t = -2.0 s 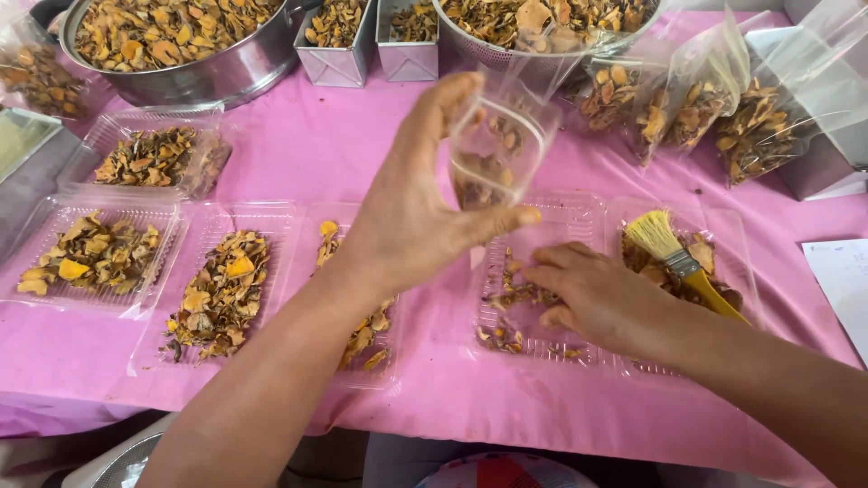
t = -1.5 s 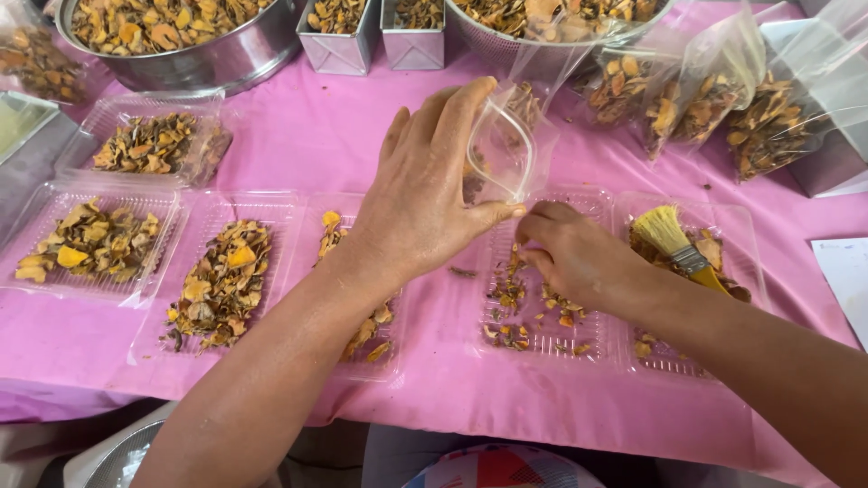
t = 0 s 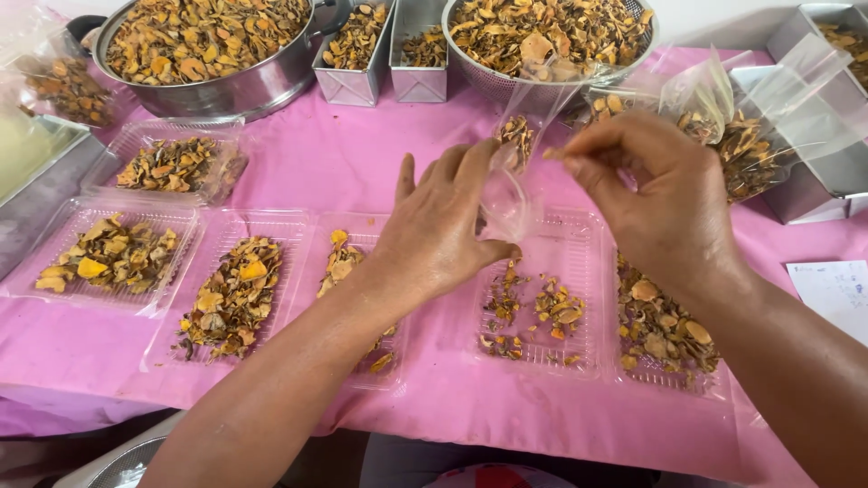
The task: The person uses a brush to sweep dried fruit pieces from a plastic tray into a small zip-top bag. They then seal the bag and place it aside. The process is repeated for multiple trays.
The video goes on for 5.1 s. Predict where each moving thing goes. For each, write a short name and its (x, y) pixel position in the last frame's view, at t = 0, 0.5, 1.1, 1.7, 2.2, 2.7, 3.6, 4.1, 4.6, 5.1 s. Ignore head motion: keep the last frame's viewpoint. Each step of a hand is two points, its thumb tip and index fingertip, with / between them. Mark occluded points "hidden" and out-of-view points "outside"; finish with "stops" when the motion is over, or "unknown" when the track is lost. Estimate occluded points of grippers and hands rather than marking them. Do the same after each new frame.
small clear zip-top bag: (505, 206) (505, 183) (514, 181) (508, 187) (506, 191) (507, 188) (503, 216) (538, 233) (518, 222) (507, 211)
small batch of dried fruit pieces: (533, 312) (533, 312) (513, 309) (496, 305) (503, 312) (521, 309) (536, 319) (544, 325) (544, 325) (539, 329)
left hand: (513, 266)/(496, 146) (539, 247)/(492, 125) (547, 244)/(498, 121) (538, 249)/(495, 131) (535, 252)/(494, 133) (533, 255)/(498, 129) (498, 272)/(495, 155) (543, 301)/(532, 177) (551, 286)/(514, 167) (538, 270)/(499, 154)
right hand: (563, 163)/(563, 156) (582, 291)/(571, 257) (543, 341)/(502, 342) (504, 349)/(484, 327) (511, 341)/(487, 312) (507, 318)/(497, 292) (543, 327)/(511, 331) (587, 225)/(575, 203) (610, 203)/(592, 182) (598, 342)/(519, 317)

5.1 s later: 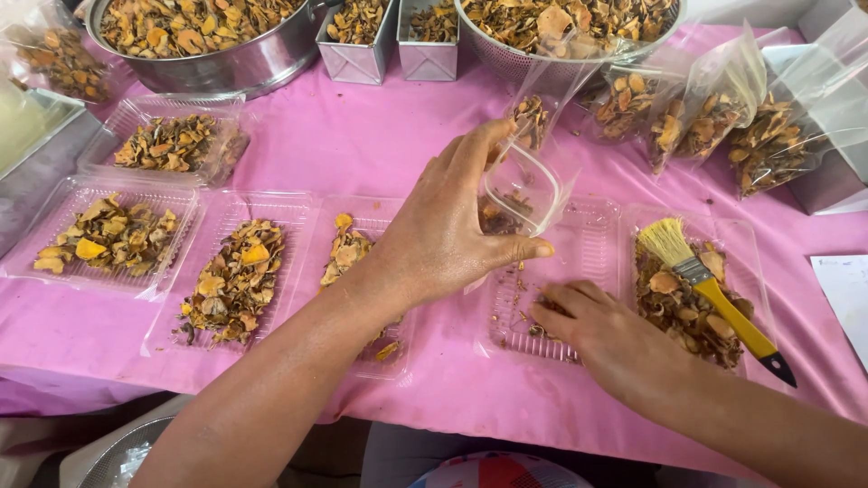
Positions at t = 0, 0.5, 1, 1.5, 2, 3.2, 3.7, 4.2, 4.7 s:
small clear zip-top bag: (521, 194) (524, 205) (551, 208) (541, 211) (483, 154) (507, 163) (504, 169) (508, 172) (511, 175)
small batch of dried fruit pieces: (548, 319) (572, 260) (576, 170) (535, 227) (489, 188) (490, 194) (484, 200) (486, 202) (487, 194)
left hand: (551, 258)/(514, 132) (551, 272)/(523, 139) (580, 272)/(548, 145) (573, 263)/(546, 147) (511, 199)/(470, 73) (537, 228)/(491, 98) (535, 238)/(488, 105) (537, 239)/(491, 105) (539, 248)/(499, 109)
right hand: (609, 332)/(527, 305) (582, 264)/(562, 245) (576, 178)/(573, 147) (626, 161)/(600, 130) (582, 351)/(556, 337) (541, 300)/(518, 299) (505, 331)/(493, 324) (508, 327)/(494, 321) (524, 336)/(483, 320)

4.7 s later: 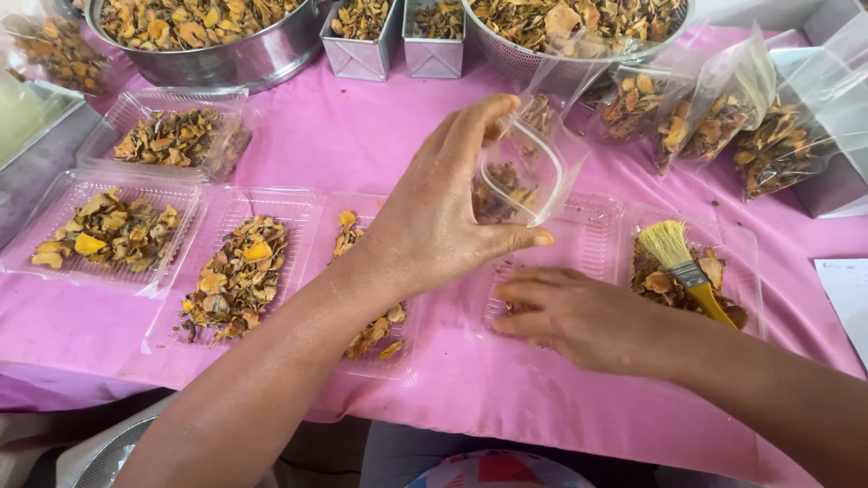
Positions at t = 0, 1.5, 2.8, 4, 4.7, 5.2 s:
small clear zip-top bag: (522, 174) (536, 198) (542, 191) (595, 184) (601, 185) (625, 189)
small batch of dried fruit pieces: (502, 194) (522, 214) (531, 206) (593, 207) (594, 210) (615, 216)
left hand: (550, 248)/(512, 107) (553, 268)/(541, 137) (578, 255)/(530, 118) (563, 161)/(577, 155) (576, 164)/(594, 147) (605, 162)/(621, 170)
right hand: (529, 335)/(488, 320) (626, 202)/(616, 181) (584, 308)/(559, 321) (670, 164)/(642, 139) (673, 201)/(626, 182) (698, 202)/(650, 195)

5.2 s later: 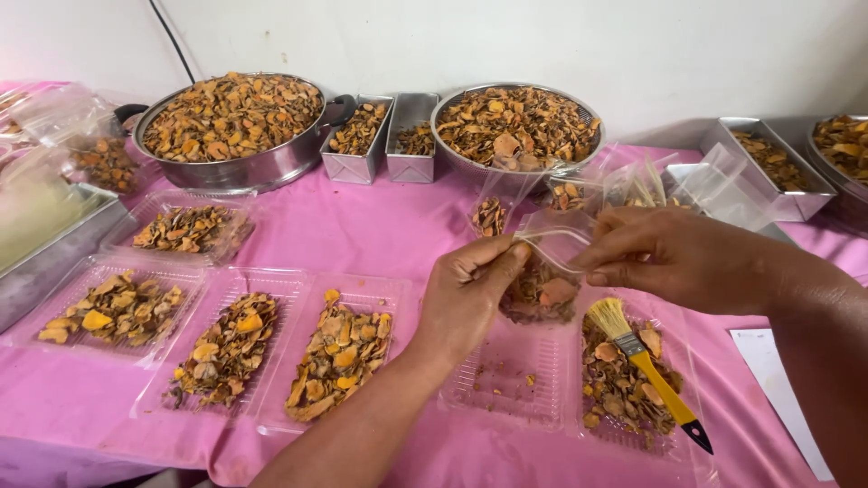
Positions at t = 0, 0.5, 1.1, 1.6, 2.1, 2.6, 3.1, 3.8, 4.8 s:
small clear zip-top bag: (545, 271) (537, 287) (550, 292) (547, 313) (532, 299) (537, 279) (556, 231) (559, 230) (583, 195)
small batch of dried fruit pieces: (540, 291) (535, 304) (548, 305) (547, 317) (531, 307) (536, 285) (547, 251) (549, 250) (572, 205)
left hand: (524, 252)/(539, 257) (531, 252)/(533, 261) (551, 264)/(551, 264) (535, 281)/(546, 281) (516, 261)/(524, 255) (505, 246)/(517, 245) (514, 263)/(518, 240) (512, 262)/(516, 233) (533, 274)/(536, 233)
right hand: (597, 280)/(569, 276) (585, 265)/(584, 257) (568, 266)/(558, 260) (569, 279)/(546, 284) (560, 267)/(564, 276) (577, 250)/(576, 252) (589, 235)/(577, 210) (586, 248)/(571, 241) (594, 214)/(573, 200)

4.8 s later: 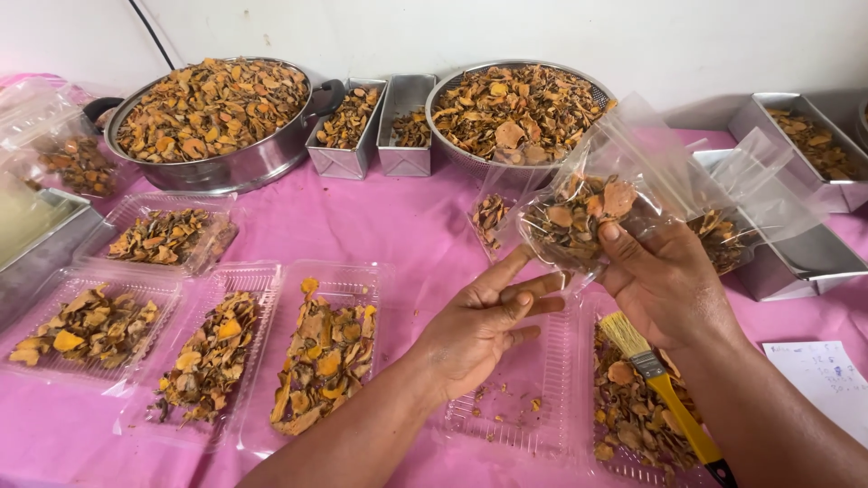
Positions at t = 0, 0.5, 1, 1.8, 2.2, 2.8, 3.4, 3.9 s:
small clear zip-top bag: (594, 206) (664, 181) (575, 210) (567, 213) stops
yellow-handled brush: (659, 382) (659, 382) (659, 382) (661, 391) (618, 398) (641, 355) (666, 369) (674, 337)
small batch of dried fruit pieces: (580, 217) (650, 195) (569, 218) (561, 220) stops
left hand: (534, 297)/(539, 245) (520, 342)/(514, 266) (404, 467)/(412, 409) outside/(512, 487) outside/(543, 473) outside/(568, 482) outside/(589, 470) (557, 487)/(583, 476)
right hand: (606, 229)/(582, 211) (669, 211)/(672, 201) (561, 238)/(592, 195) (641, 366)/(643, 339) (598, 410)/(590, 361) (646, 364)/(625, 332) (697, 373)/(634, 354) (663, 342)/(639, 332)

